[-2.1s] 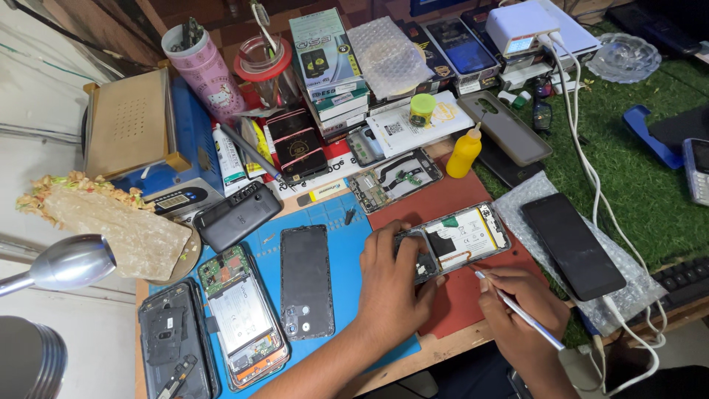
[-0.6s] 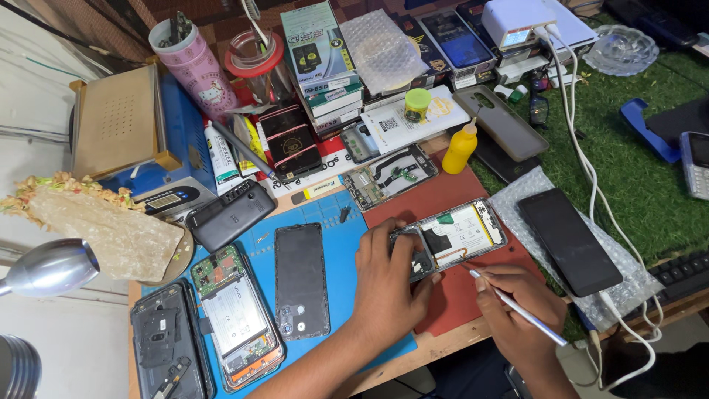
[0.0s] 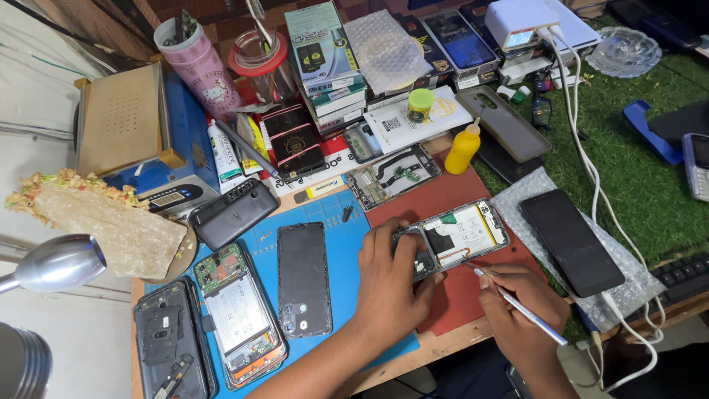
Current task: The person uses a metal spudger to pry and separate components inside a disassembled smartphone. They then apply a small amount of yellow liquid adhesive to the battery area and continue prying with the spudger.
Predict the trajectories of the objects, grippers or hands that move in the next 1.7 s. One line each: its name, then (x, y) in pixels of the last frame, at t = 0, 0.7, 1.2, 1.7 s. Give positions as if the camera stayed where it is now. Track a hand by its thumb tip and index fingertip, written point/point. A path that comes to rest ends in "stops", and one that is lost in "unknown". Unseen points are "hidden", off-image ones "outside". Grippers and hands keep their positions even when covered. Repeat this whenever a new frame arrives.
silver metal spudger: (517, 305) (534, 298) stops
right hand: (485, 280)/(493, 275) (503, 275)/(507, 271) stops

